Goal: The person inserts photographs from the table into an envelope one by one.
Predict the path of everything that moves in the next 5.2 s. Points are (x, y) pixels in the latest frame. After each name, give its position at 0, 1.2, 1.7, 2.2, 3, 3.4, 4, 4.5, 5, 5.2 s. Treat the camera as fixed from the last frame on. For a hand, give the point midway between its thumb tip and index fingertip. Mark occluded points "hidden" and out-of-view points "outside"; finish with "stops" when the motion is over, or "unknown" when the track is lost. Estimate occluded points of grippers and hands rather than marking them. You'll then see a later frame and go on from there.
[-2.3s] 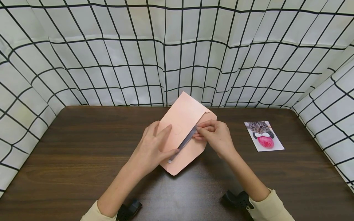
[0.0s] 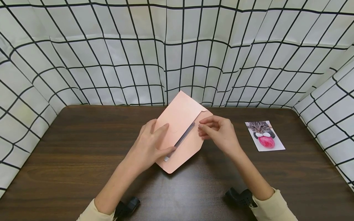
right hand: (193, 125) (208, 118) (216, 115) (226, 112) (239, 110) (244, 111) (250, 111) (255, 113) (259, 116) (259, 117)

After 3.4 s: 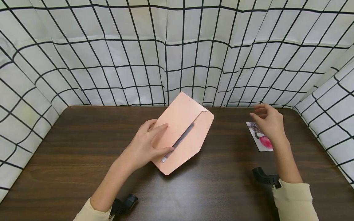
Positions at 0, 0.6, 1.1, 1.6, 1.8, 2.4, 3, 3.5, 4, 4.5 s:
right hand: (245, 111) (251, 111) (256, 113) (260, 116) (260, 117) (262, 121) (261, 124) (260, 123) (257, 122) (254, 121)

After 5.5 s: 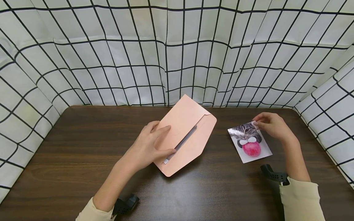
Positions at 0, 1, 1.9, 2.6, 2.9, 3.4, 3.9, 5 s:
pink envelope: (182, 134) (181, 133) (180, 132) (178, 131) (177, 131) (176, 130) (176, 129) hidden
dark gray photograph: (183, 141) (182, 140) (181, 139) (179, 137) (178, 137) (177, 136) (177, 136) hidden
photograph of cat with pink ball: (249, 141) (241, 140) (234, 137) (232, 137) (230, 137) (228, 138) (226, 140) (227, 141)
left hand: (165, 139) (164, 138) (163, 137) (161, 135) stops
right hand: (246, 123) (242, 123) (239, 121) (238, 121) (237, 121) (234, 121) stops

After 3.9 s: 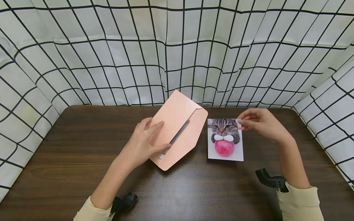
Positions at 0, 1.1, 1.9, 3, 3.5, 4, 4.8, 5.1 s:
dark gray photograph: (176, 136) hidden (179, 138) (181, 140) (179, 142) hidden hidden hidden
photograph of cat with pink ball: (225, 139) (227, 141) (220, 143) (212, 144) (203, 142) (198, 140) (193, 138) (192, 137)
right hand: (231, 121) (232, 122) (226, 124) (217, 125) (214, 126) (211, 127) (207, 127) (206, 126)

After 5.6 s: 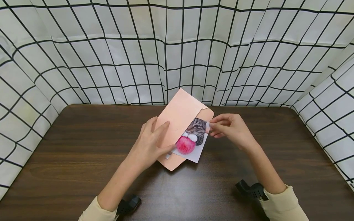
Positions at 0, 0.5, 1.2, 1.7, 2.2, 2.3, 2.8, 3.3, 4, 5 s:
pink envelope: (181, 128) (183, 129) (183, 129) (183, 129) (183, 130) (183, 130) (183, 130) (184, 130) (185, 134) (189, 154)
photograph of cat with pink ball: (190, 137) (187, 140) (184, 143) (184, 144) (183, 143) (183, 143) (182, 143) (182, 143) (184, 144) (189, 163)
left hand: (164, 134) (165, 136) (166, 136) (166, 136) (166, 136) (166, 136) (166, 136) (166, 136) (168, 139) (175, 155)
right hand: (203, 125) (200, 127) (194, 129) (191, 130) (190, 131) (189, 131) (187, 133) (187, 131) (188, 133) (199, 133)

